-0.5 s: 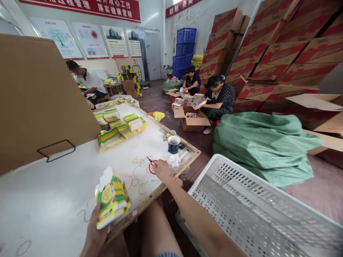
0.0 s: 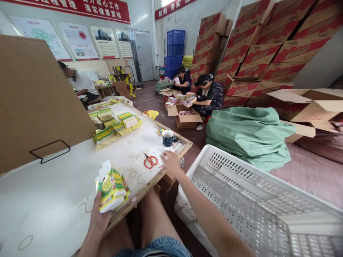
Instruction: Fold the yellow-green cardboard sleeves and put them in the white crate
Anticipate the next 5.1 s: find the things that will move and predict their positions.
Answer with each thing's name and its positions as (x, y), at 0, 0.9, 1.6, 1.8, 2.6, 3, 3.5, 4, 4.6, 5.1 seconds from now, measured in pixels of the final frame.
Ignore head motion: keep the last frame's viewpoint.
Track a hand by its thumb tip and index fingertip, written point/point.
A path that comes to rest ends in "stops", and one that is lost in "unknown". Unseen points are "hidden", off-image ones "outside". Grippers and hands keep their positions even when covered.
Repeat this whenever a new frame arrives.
red-handled scissors: (150, 161) (150, 161) (149, 163) (150, 160) (146, 154) (138, 159) (113, 201) (117, 182) (123, 181) (138, 161)
white plastic crate: (252, 207) (253, 228) (195, 189) stops
left hand: (104, 190)/(108, 185) (104, 190)/(109, 185) (95, 187)/(98, 180) (102, 186)/(105, 185) (103, 182)/(101, 187) (104, 182)/(103, 181) (104, 182)/(100, 178) (96, 176)/(96, 173) (106, 175)/(106, 171) (105, 189)/(109, 176)
right hand: (163, 158)/(165, 156) (199, 227)/(202, 236) (149, 161)/(151, 159) (150, 160)/(151, 157) (141, 150)/(140, 154) (136, 151)/(131, 163) (111, 181)/(97, 213) (105, 187)/(108, 190) (115, 184)/(114, 184) (132, 162)/(132, 161)

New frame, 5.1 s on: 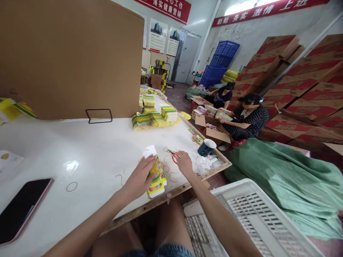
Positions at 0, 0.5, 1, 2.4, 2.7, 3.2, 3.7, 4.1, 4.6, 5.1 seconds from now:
yellow-green cardboard sleeve: hidden hidden hidden (159, 173) (185, 201) (196, 214) (201, 220) (201, 232) stops
left hand: (155, 172)/(159, 161) (156, 174)/(160, 162) (155, 172)/(159, 161) (156, 183)/(150, 164) (186, 212)/(191, 192) (196, 208)/(201, 207) (199, 225)/(192, 201) (201, 231)/(193, 202) (197, 227)/(194, 205) (198, 223)/(194, 204)
right hand: (174, 156)/(173, 155) (168, 185)/(165, 191) (182, 209)/(181, 215) (169, 179)/(169, 179) (195, 206)/(194, 203) (204, 225)/(200, 227) (211, 221)/(207, 206) (208, 212)/(199, 207) (202, 220)/(197, 207) (203, 214)/(198, 204)

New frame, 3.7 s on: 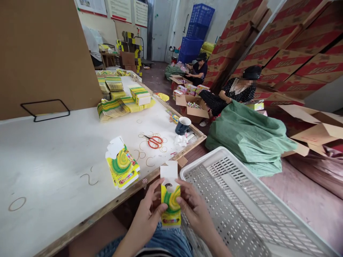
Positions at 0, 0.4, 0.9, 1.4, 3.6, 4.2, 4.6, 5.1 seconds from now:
yellow-green cardboard sleeve: (170, 198) (172, 210) (171, 212) (172, 210) (213, 193) stops
yellow-green cardboard sleeve: hidden hidden hidden hidden hidden (157, 216) (161, 209) (172, 198)
left hand: (168, 205)/(163, 183) (169, 209)/(164, 184) (167, 206)/(167, 186) (168, 202)/(166, 184) (153, 224)/(169, 213) (153, 208)/(164, 192) (159, 198)/(165, 187) (168, 200)/(163, 178)
right hand: (179, 197)/(176, 184) (177, 190)/(169, 187) (174, 197)/(169, 186) (174, 192)/(170, 183) (177, 217)/(173, 223) (169, 201)/(162, 195) (169, 197)/(168, 186) (178, 192)/(177, 179)

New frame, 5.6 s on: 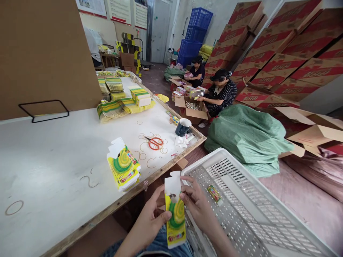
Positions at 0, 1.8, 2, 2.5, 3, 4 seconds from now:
yellow-green cardboard sleeve: (175, 213) (206, 206) stops
yellow-green cardboard sleeve: hidden (127, 162) (137, 157) (168, 194) (169, 192) (176, 209)
right hand: (181, 191)/(175, 191) (132, 170)/(136, 166) (146, 167)/(147, 168) (174, 197)/(173, 194) (174, 196)/(175, 197) (183, 188)/(174, 186)

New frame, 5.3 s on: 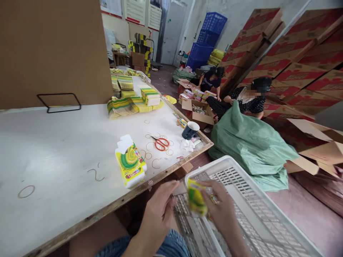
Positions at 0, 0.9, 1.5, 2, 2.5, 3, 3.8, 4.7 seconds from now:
yellow-green cardboard sleeve: (197, 198) (221, 206) stops
yellow-green cardboard sleeve: hidden (164, 184) (170, 191) (181, 203) (180, 208) (180, 213) (179, 210) (178, 211)
left hand: (171, 199)/(176, 183) (155, 195)/(160, 172) (169, 188)/(170, 178) (183, 209)/(178, 187) (183, 210)/(183, 189) (183, 214)/(179, 199) (181, 207)/(180, 188) (179, 204)/(178, 186)
right hand: (199, 188)/(197, 185) (168, 187)/(168, 181) (179, 197)/(177, 201) (192, 200)/(188, 185) (189, 198)/(188, 185) (187, 198)/(187, 204) (184, 199)/(183, 187) (184, 198)/(181, 186)

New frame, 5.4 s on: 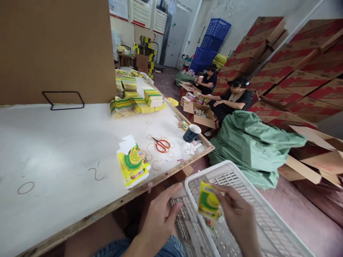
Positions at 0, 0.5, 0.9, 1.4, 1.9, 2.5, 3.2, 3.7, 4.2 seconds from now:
yellow-green cardboard sleeve: (208, 200) (214, 187) (216, 196) (218, 209) stops
yellow-green cardboard sleeve: hidden hidden (137, 160) (162, 191) (170, 196) (185, 213) (185, 216) (182, 218) (180, 217)
left hand: (181, 203)/(183, 187) (167, 198)/(172, 181) (139, 181)/(136, 165) (155, 197)/(163, 178) (172, 193)/(175, 185) (183, 214)/(182, 196) (184, 214)/(184, 192) (184, 212)/(181, 187) (181, 211)/(180, 189)
right hand: (212, 193)/(209, 188) (211, 188)/(209, 181) (140, 166)/(142, 159) (172, 191)/(171, 186) (180, 201)/(176, 203) (193, 209)/(191, 192) (194, 201)/(187, 196) (185, 207)/(183, 194) (186, 205)/(183, 194)

